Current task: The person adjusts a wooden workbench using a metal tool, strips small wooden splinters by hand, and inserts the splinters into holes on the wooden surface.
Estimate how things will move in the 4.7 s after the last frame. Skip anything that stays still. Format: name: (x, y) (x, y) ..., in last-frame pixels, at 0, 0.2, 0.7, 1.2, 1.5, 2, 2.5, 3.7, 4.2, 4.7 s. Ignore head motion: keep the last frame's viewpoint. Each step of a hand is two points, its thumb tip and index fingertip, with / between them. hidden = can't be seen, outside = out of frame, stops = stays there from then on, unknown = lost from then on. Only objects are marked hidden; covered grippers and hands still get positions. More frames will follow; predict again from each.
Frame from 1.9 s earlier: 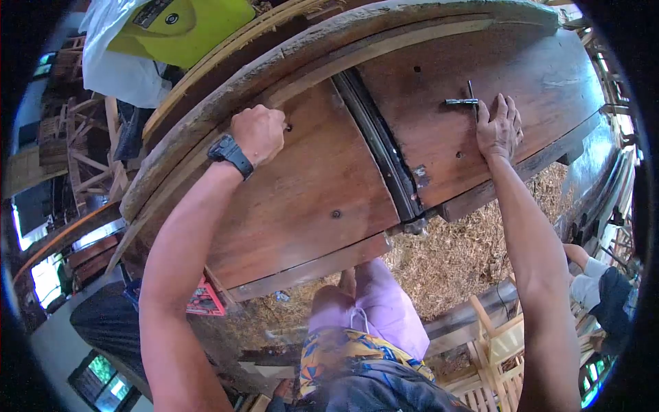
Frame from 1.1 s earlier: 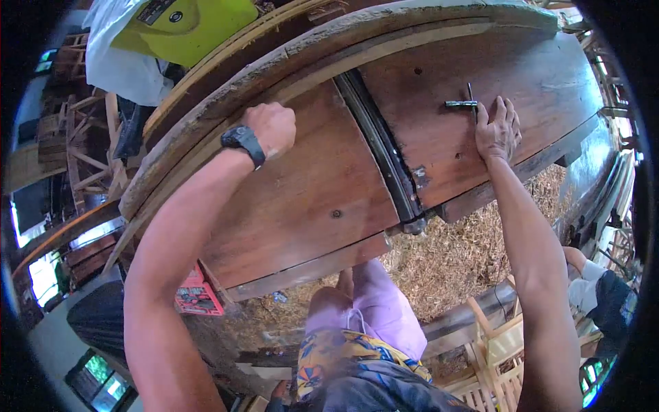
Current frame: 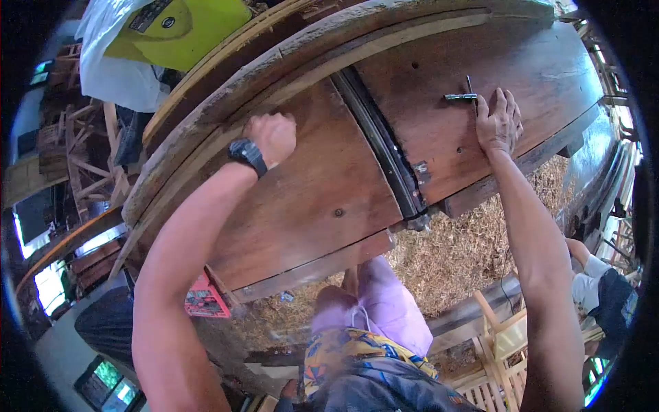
thin wooden splinter: hidden hidden (206, 228) (206, 211) (199, 238) (245, 392) outside outside outside outside
left hand: (290, 128)/(283, 130) (284, 115)/(273, 124) (268, 199)/(265, 195) (213, 210)/(207, 212) (207, 238)/(212, 235) (254, 375)/(258, 369) (294, 407)/(300, 405) outside outside outside

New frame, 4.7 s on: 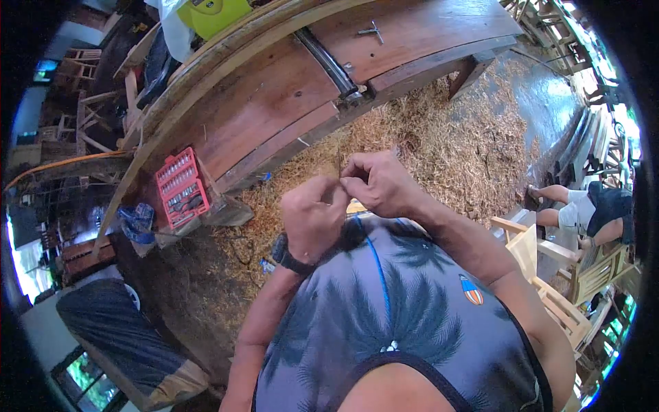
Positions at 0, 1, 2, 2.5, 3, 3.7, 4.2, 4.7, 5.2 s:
thin wooden splinter: (339, 173) (342, 189) (337, 194) (336, 196) (335, 196) (339, 191) (337, 189) (336, 182) (335, 177)
left hand: (338, 185)/(335, 183) (344, 198)/(337, 193) (335, 196)/(332, 195) (331, 199)/(329, 197) (330, 200)/(331, 201) (338, 199)/(337, 205) (335, 191)/(335, 193) stops
right hand: (348, 180)/(350, 179) (348, 188)/(350, 186) (345, 194)/(348, 189) (345, 195)/(347, 191) (343, 181)/(338, 168) (346, 182)/(342, 171) (344, 176)/(339, 157) (344, 175)/(337, 154) (345, 178)/(339, 160)

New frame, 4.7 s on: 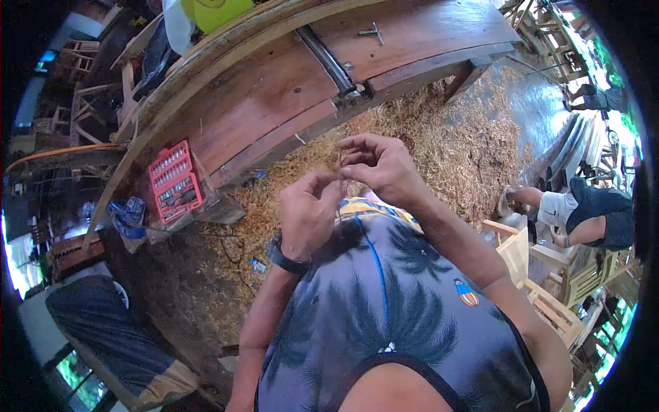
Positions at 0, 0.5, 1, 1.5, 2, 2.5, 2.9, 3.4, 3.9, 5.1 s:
thin wooden splinter: (340, 173) (339, 169) (341, 168) (339, 170) (344, 166) (355, 164) (356, 165) (352, 170) (356, 163) (344, 167)
left hand: (334, 182)/(336, 185) (333, 182)/(333, 184) (337, 175)/(330, 177) (328, 176)/(319, 180) (305, 162)/(312, 169) (314, 164)/(324, 171) (319, 166)/(326, 172) (319, 168)/(326, 172) (324, 167)/(335, 166) (335, 172)/(339, 170)
right hand: (347, 168)/(340, 147) (347, 171)/(341, 154) (348, 170)/(342, 154) (349, 169)/(341, 154) (354, 161)/(347, 150) (366, 151)/(361, 143) (364, 152)/(359, 144) (365, 153)/(359, 150) (367, 155)/(359, 147) (350, 158)/(350, 160)

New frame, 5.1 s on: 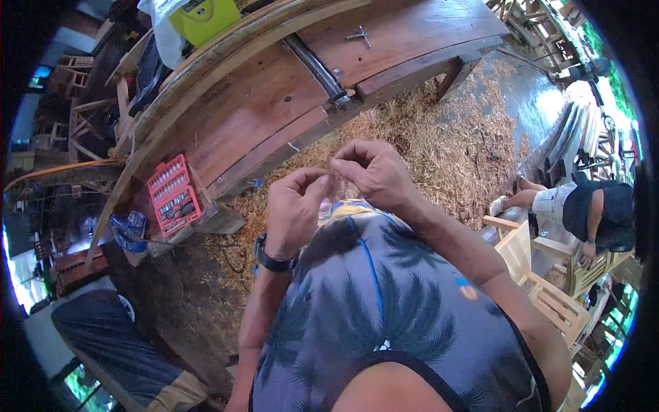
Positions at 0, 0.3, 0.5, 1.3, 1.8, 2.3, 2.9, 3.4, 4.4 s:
thin wooden splinter: (332, 173) (333, 175) (333, 181) (335, 176) (331, 164) (324, 168) (331, 172) (334, 175) (231, 151)
left hand: (323, 178)/(327, 176) (326, 179)/(332, 180) (322, 181)/(330, 183) (329, 179)/(335, 184) (328, 177)/(329, 176) (318, 172)/(315, 165) (320, 168)/(324, 166) (325, 178)/(330, 173) (200, 143)/(196, 146)
right hand: (336, 164)/(337, 166) (334, 168)/(335, 170) (333, 172)/(334, 175) (338, 170)/(337, 174) (333, 156)/(328, 157) (330, 166)/(328, 167) (337, 177)/(337, 178) (338, 180)/(339, 181) (230, 153)/(235, 151)

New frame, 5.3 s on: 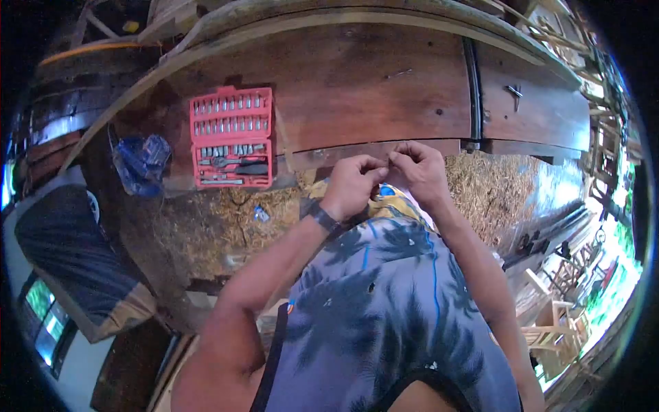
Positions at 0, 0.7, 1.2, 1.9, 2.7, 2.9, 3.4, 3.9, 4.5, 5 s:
thin wooden splinter: (391, 157) (363, 157) (355, 166) hidden hidden hidden hidden hidden hidden hidden
short wooden splinter: (383, 165) (328, 175) (315, 154) hidden hidden hidden hidden (329, 125) stops
long tapered wood strip: (285, 142) (285, 142) (285, 142) (280, 126) (303, 129) (303, 129) (319, 135) (348, 153) (355, 162) (357, 162)
left hand: (384, 169)/(383, 171) (333, 177)/(330, 180) (320, 164)/(318, 160) (290, 140)/(282, 141) (302, 136)/(299, 134) (300, 137)/(299, 136) (316, 140)/(313, 139) (340, 148)/(340, 147) (347, 148)/(348, 149) unknown
right hand: (393, 153)/(391, 156) (357, 167)/(355, 171) (356, 167)/(356, 166) (363, 167)/(366, 164) (371, 163)/(372, 160) (371, 163)/(371, 158) (357, 137)/(363, 127) (354, 143)/(356, 140) (362, 149)/(366, 141) (366, 150)/(371, 147)

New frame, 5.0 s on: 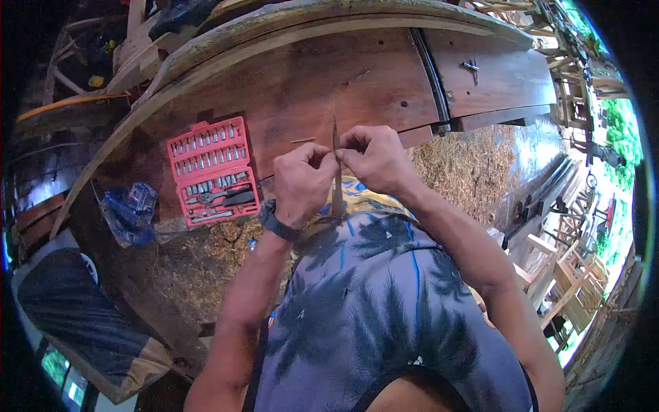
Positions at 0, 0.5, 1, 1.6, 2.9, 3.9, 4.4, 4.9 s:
thin wooden splinter: hidden hidden hidden hidden (332, 143) (312, 114) (316, 111) (318, 110)
long tapered wood strip: (337, 165) (334, 169) (325, 169) (326, 173) (225, 133) hidden hidden hidden
right hand: (342, 150)/(346, 147) (339, 149)/(342, 148) (335, 172)/(335, 169) (333, 167)/(336, 165) (330, 155)/(334, 149) (304, 134)/(309, 135) (306, 134)/(313, 135) (309, 136)/(318, 136)

